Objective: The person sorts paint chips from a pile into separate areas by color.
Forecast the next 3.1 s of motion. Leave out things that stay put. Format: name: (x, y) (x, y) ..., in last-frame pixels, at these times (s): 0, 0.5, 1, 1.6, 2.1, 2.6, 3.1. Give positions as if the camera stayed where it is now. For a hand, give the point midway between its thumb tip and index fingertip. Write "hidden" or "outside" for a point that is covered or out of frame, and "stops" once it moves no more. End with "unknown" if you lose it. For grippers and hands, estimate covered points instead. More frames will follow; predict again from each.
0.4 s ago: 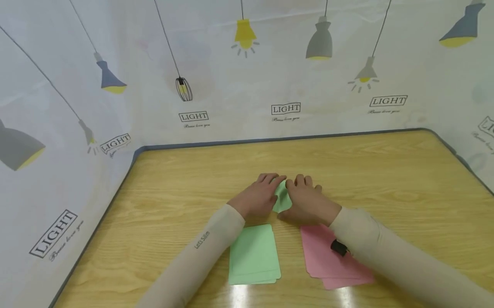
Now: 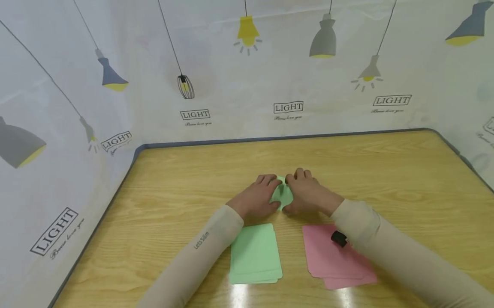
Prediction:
light green square paint chip: (282, 193) (282, 193) (281, 196) (279, 197) (262, 225) (258, 247) (257, 250)
left hand: (280, 189) (281, 194) (280, 196) (279, 200) (260, 228) (254, 248) (257, 245)
right hand: (284, 193) (284, 195) (285, 198) (282, 199) (270, 227) (264, 248) (263, 248)

